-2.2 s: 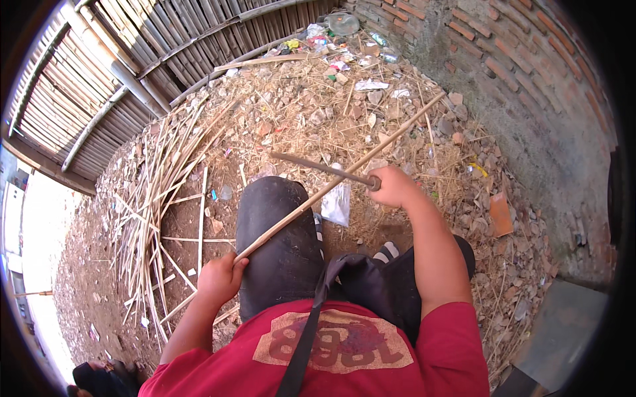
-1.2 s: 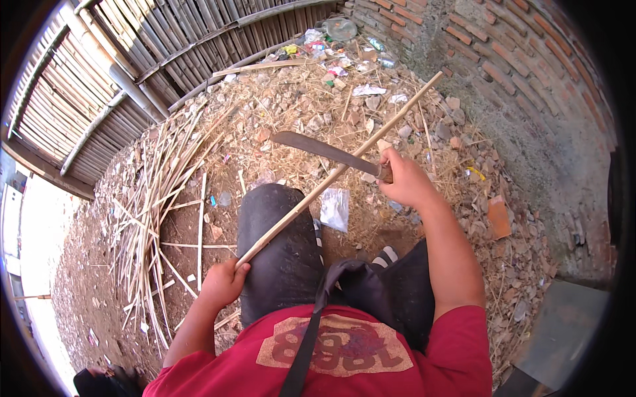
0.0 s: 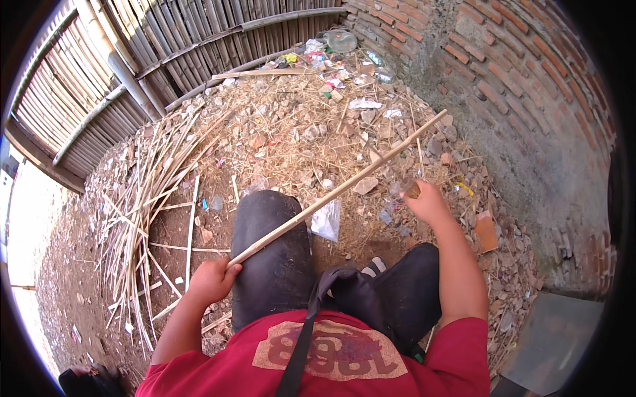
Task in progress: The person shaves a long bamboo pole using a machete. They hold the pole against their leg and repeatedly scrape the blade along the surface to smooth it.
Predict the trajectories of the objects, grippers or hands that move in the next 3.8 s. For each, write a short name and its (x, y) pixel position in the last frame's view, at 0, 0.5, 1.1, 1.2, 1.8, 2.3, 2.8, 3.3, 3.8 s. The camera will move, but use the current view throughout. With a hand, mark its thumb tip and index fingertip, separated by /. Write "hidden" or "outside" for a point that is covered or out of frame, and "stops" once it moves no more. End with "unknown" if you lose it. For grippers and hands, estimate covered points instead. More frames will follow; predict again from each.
machete with wooden handle: (388, 173) (341, 183) (362, 168) (345, 185) (369, 175) (365, 176) (393, 165) (364, 172) (371, 176)
right hand: (402, 196)/(408, 193) (391, 201)/(395, 196) (398, 200)/(401, 195) (395, 208)/(398, 202) (397, 213)/(399, 205) (408, 210)/(409, 203) (409, 204)/(411, 197) (401, 210)/(405, 205) (407, 211)/(410, 204)

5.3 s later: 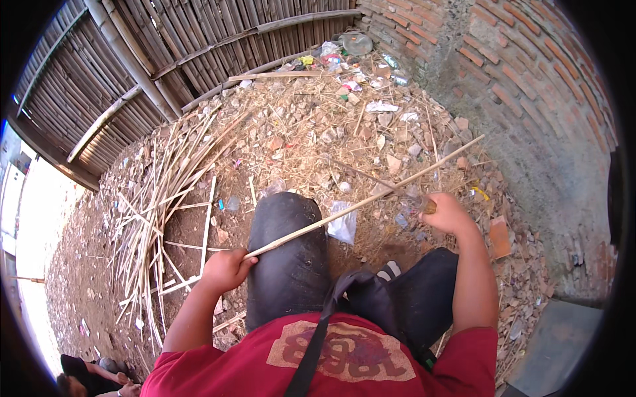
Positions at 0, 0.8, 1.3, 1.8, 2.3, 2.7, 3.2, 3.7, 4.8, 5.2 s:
long bamboo strip: (325, 220) (323, 217) (320, 217) (326, 209) (324, 206) (315, 204) (319, 202) (320, 202) (319, 201) (322, 207)
machete with wooden handle: (384, 183) (399, 168) (391, 172) (360, 191) (381, 179) (356, 184) (347, 187) (389, 151) (376, 155) (378, 156)
left hand: (254, 260)/(242, 263) (253, 257)/(241, 260) (254, 258)/(240, 262) (253, 259)/(242, 264) (255, 257)/(242, 262) (255, 257)/(241, 262) (252, 257)/(240, 262) (250, 252)/(236, 257) (244, 254)/(229, 270) (244, 255)/(231, 267)
right hand: (421, 215)/(424, 209) (423, 213)/(425, 208) (418, 211)/(419, 206) (411, 215)/(411, 207) (417, 212)/(417, 209) (401, 218)/(401, 212) (401, 210)/(401, 206) (414, 199)/(412, 195) (399, 198)/(401, 193) (403, 198)/(405, 194)

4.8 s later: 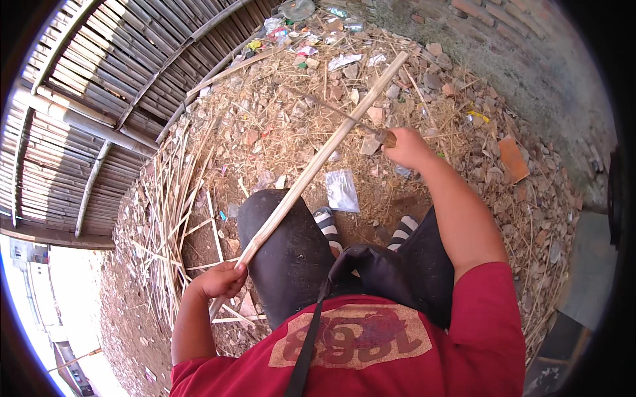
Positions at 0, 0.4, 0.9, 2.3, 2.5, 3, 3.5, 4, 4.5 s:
machete with wooden handle: (342, 114) (344, 115) (333, 137) (357, 109) (314, 176) (314, 175) (335, 137) (349, 112) (382, 102)
left hand: (244, 264)/(236, 283) (244, 265)/(237, 280) (243, 258)/(232, 266) (243, 255)/(235, 264) stops
right hand: (384, 152)/(386, 146) (388, 151)/(389, 145) (393, 159)/(393, 152) (403, 150)/(403, 146) (382, 169)/(386, 162) (378, 169)/(382, 161) (387, 159)/(392, 153) (396, 152)/(397, 147) (400, 145)/(401, 141)

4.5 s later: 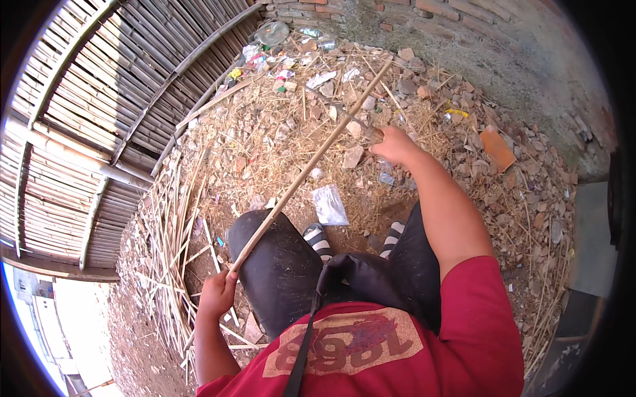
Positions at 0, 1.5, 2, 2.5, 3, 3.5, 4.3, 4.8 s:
machete with wooden handle: (350, 116) (288, 182) (299, 166) (309, 145) (296, 163) (292, 181) (297, 164) (290, 185)
left hand: (234, 273)/(230, 283) (231, 271)/(231, 291) (238, 273)/(230, 278) (238, 275)/(235, 290) (237, 273)/(235, 289) (238, 273)/(235, 289) (243, 276)/(240, 285) (246, 276)/(245, 279)
right hand: (372, 154)/(373, 150) (353, 179)/(351, 174) (355, 176)/(358, 166) (352, 176)/(352, 168) (350, 183)/(352, 173) (352, 187)/(353, 178) (348, 186)/(352, 173) (346, 194)/(353, 181)

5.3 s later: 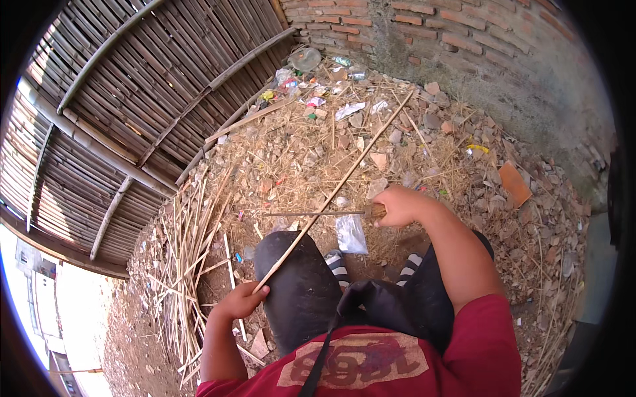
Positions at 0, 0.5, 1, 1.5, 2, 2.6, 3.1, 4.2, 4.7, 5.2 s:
machete with wooden handle: (324, 213) (328, 207) (350, 172) (371, 154) (369, 163) (337, 193) (325, 210) (350, 170) (349, 174) (345, 173)
right hand: (379, 224)/(383, 211) (389, 217)/(386, 206) (393, 205)/(395, 198) (401, 193)/(400, 189) (399, 199)/(401, 193) (387, 213)/(388, 203) (381, 221)/(381, 207) (384, 209)/(387, 198) (387, 209)/(389, 198) (381, 210)/(384, 199)

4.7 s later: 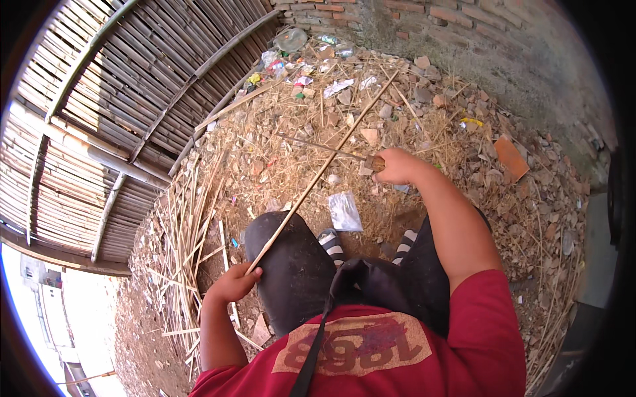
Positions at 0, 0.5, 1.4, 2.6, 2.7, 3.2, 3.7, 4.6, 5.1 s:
machete with wooden handle: (334, 151) (330, 150) (304, 182) (328, 154) (336, 141) (319, 155) (298, 192) (333, 158) (323, 146)
right hand: (375, 184)/(377, 173) (369, 185)/(373, 174) (363, 191)/(363, 184) (371, 186)/(372, 181) (373, 180)/(376, 175) (368, 185)/(367, 177) (361, 192)/(362, 185) (373, 186)/(373, 179) (370, 177)/(371, 170)

